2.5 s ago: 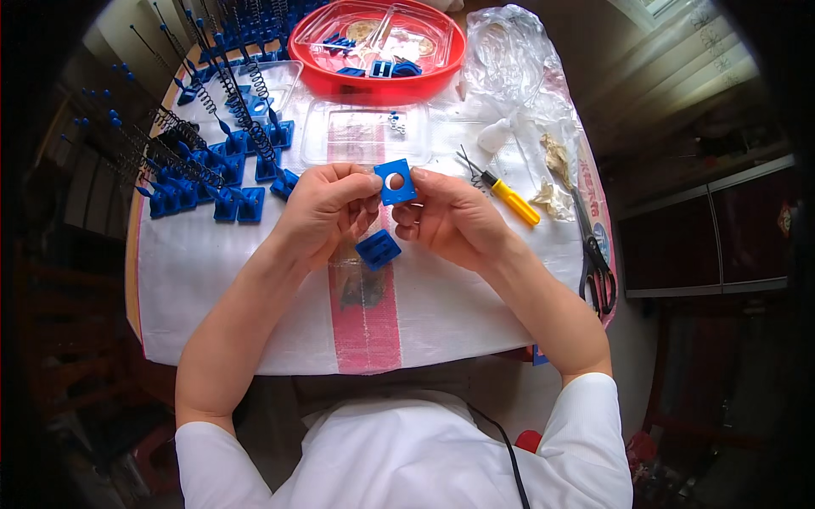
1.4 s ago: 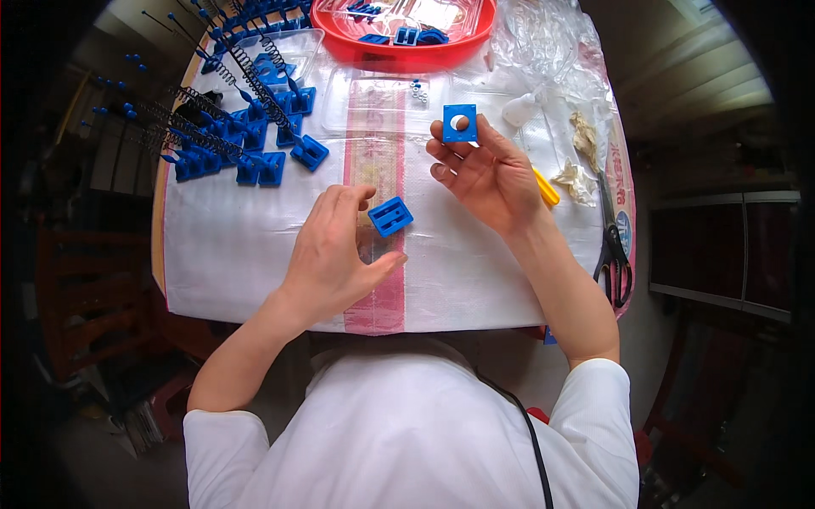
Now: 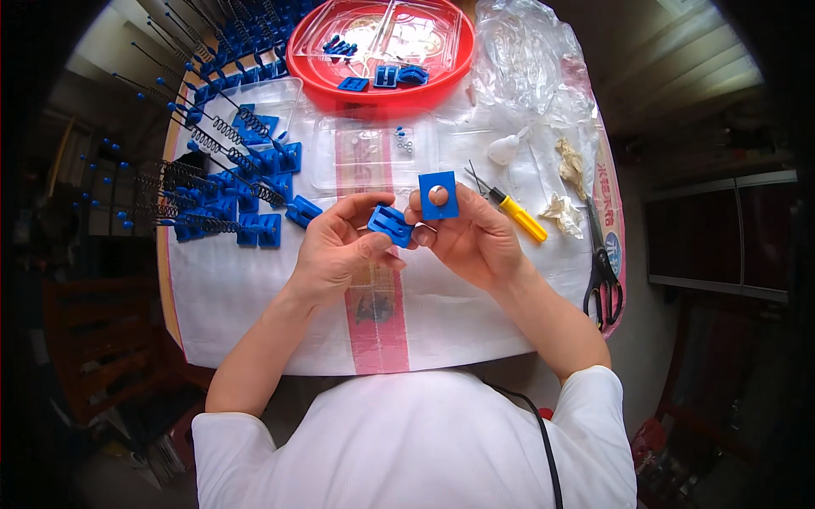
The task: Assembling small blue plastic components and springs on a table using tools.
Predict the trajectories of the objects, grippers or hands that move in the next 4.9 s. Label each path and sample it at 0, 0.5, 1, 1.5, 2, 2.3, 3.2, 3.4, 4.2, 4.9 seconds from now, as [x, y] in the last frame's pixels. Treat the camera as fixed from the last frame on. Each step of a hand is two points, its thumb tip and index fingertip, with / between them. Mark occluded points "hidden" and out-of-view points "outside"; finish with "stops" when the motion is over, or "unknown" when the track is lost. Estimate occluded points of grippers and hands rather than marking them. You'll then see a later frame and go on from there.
blue plastic plate with round hole: [438, 196] [433, 185] [408, 169] [393, 184] [390, 191] [387, 193] stops
blue slotted plastic base: [390, 225] [384, 209] [381, 191] [382, 197] [377, 199] [378, 203] stops
left hand: [392, 239]/[390, 193] [359, 200]/[383, 181] [347, 178]/[377, 164] [354, 189]/[376, 170] [352, 193]/[378, 170] [355, 198]/[384, 174] stops
right hand: [470, 185]/[441, 197] [461, 172]/[436, 180] [420, 168]/[410, 166] [405, 205]/[412, 188] [410, 212]/[410, 193] [412, 212]/[408, 195] [414, 215]/[404, 192] [416, 217]/[404, 192] [408, 216]/[396, 194] [416, 216]/[402, 190]

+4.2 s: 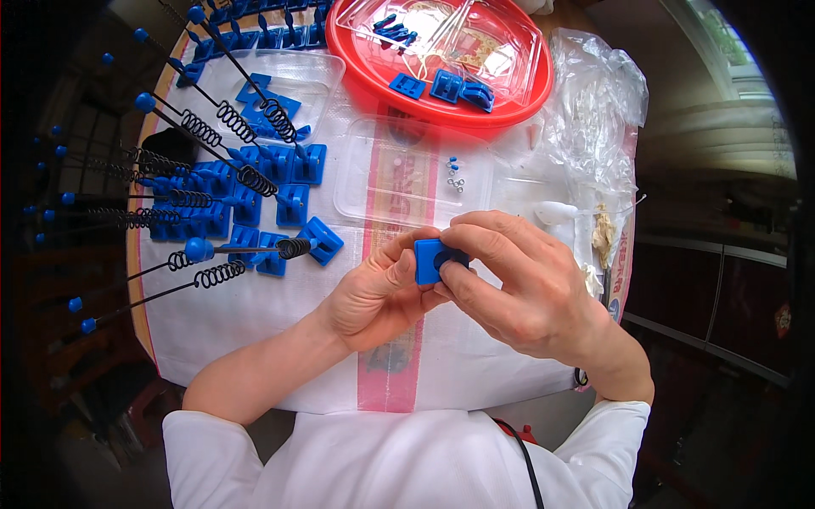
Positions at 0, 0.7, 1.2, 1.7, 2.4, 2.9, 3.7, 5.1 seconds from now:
blue slotted plastic base: [425, 261] [426, 262] [426, 262] [426, 268] [434, 274] [449, 270] stops
left hand: [406, 254]/[437, 226] [406, 253]/[439, 227] [405, 254]/[438, 227] [407, 260]/[438, 233] [411, 268]/[443, 240] [411, 264]/[450, 236] [412, 261]/[447, 234] [429, 281]/[443, 244]
right hand: [461, 287]/[460, 267] [471, 290]/[467, 263] [468, 289]/[470, 265] [466, 288]/[466, 267] [462, 289]/[455, 246] [455, 286]/[458, 192] [464, 299]/[466, 227] [465, 278]/[468, 266]

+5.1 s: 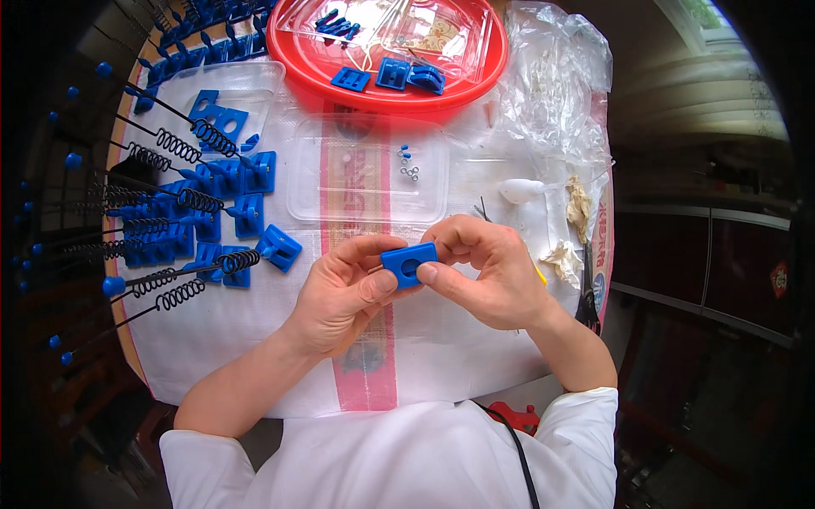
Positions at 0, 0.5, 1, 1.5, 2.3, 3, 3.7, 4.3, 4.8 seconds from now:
left hand: [387, 278]/[399, 237] [390, 279]/[401, 241] [388, 267]/[402, 236] [383, 256]/[411, 245] [386, 265]/[390, 240] [387, 267]/[388, 247] [396, 277]/[400, 248] stops
right hand: [426, 270]/[430, 256] [426, 271]/[426, 260] [451, 233]/[430, 256] [433, 258]/[430, 272] [412, 264]/[420, 273] [411, 256]/[409, 255] [412, 264]/[414, 257] stops

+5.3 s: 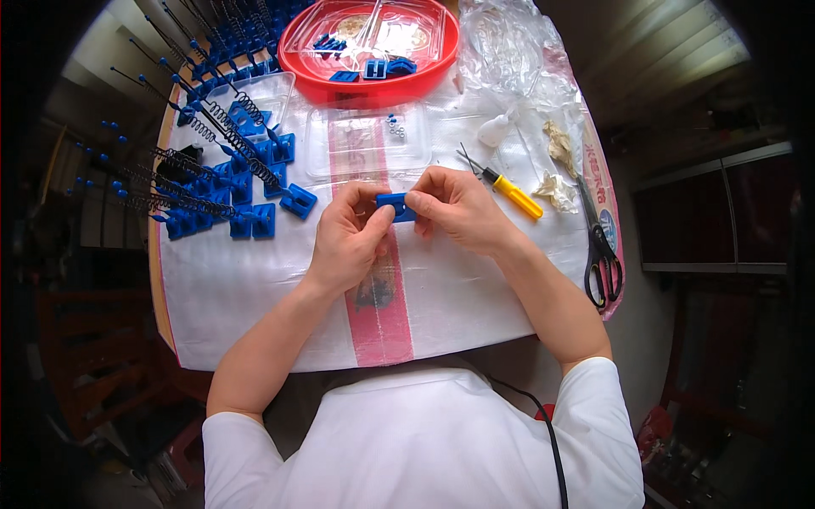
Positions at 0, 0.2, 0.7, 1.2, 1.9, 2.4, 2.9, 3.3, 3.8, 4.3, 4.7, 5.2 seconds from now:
blue plastic plate with round hole: [396, 207] [398, 208] [383, 203] [385, 195] [377, 193] [376, 193] [379, 195] [380, 191] [387, 201] [391, 203] [394, 209] [393, 210]
blue slotted plastic base: [396, 206] [398, 206] [387, 196] [389, 189] [376, 190] [377, 189] [380, 191] [382, 188] [387, 196] [391, 199] [393, 205] [395, 206]
small metal screw: hidden hidden hidden hidden hidden hidden hidden hidden [422, 171] [410, 193] [406, 201] hidden
left hand: [393, 210]/[391, 198] [392, 210]/[391, 196] [372, 197]/[389, 163] [382, 201]/[383, 158] [377, 203]/[375, 164] [381, 196]/[381, 170] [384, 196]/[389, 173] [371, 184]/[385, 161] [384, 203]/[382, 171] [393, 211]/[391, 176] [389, 218]/[387, 187] [368, 49]/[370, 39]
right hand: [407, 200]/[412, 204] [410, 196]/[413, 203] [400, 218]/[405, 204] [405, 216]/[409, 202] [410, 191]/[412, 175] [414, 29]/[417, 24] [401, 51]/[418, 42] [385, 6]/outside [431, 178]/[425, 171] [418, 198]/[413, 185] [415, 204]/[409, 195] [416, 214]/[406, 202]

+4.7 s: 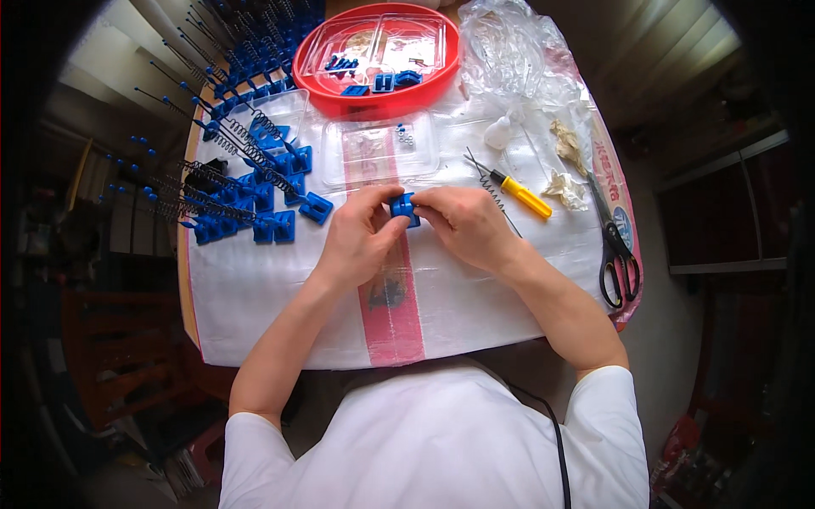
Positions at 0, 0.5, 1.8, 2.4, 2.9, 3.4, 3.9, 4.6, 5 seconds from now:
small metal screw: [415, 206] hidden hidden hidden hidden [408, 226] stops
small blue plastic pivot stem: hidden hidden [427, 120] [382, 195] [388, 209] [391, 214] [390, 215] [385, 211] [386, 208]
left hand: [401, 223]/[398, 194] [370, 65]/[372, 55] [425, 130]/[432, 105] [388, 203]/[391, 188] [390, 217]/[392, 202] [390, 219]/[392, 206] [383, 215]/[392, 205] stops
right hand: [424, 209]/[417, 200] [426, 219]/[417, 207] [421, 218]/[431, 210] [417, 228]/[424, 222] [414, 236]/[421, 222] [413, 235]/[420, 223] stops

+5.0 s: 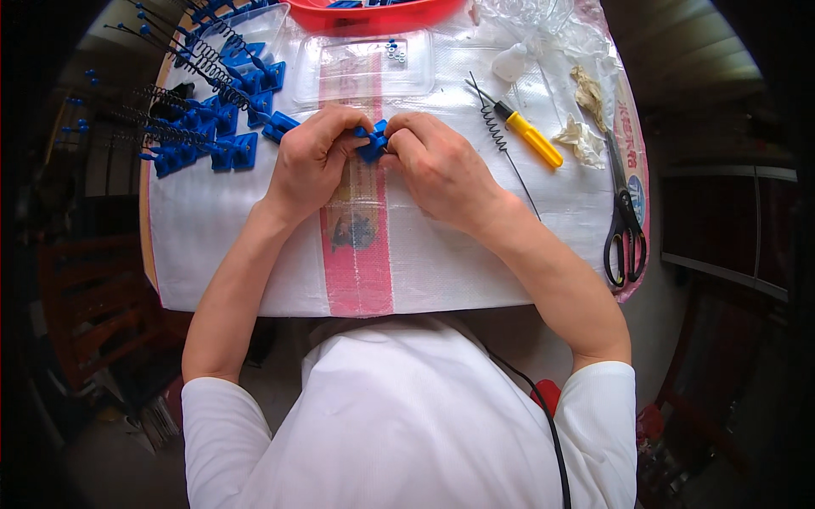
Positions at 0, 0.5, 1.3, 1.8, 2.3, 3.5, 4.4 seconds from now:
blue plastic plate with round hole: [372, 146] [373, 147] [373, 146] [367, 138] [402, 105] [394, 112] [359, 114]
blue slotted plastic base: [373, 143] [374, 143] [374, 144] [369, 135] [408, 109] [397, 117] [359, 111]
small blue plastic pivot stem: [363, 132] [365, 135] [381, 132] [393, 131] [391, 128] [373, 139] hidden
tiny metal nut: hidden hidden hidden hidden [385, 44] [383, 104] hidden
left hand: [354, 140]/[365, 125] [359, 138]/[370, 125] [359, 158]/[369, 124] [367, 159]/[370, 119] [365, 52]/[375, 42] [374, 111]/[381, 99] [352, 122]/[351, 104]
right hand: [390, 163]/[396, 148] [391, 165]/[396, 149] [389, 157]/[390, 138] [389, 145]/[388, 122] [423, 116]/[415, 83] [411, 134]/[409, 93] [547, 124]/[558, 113]

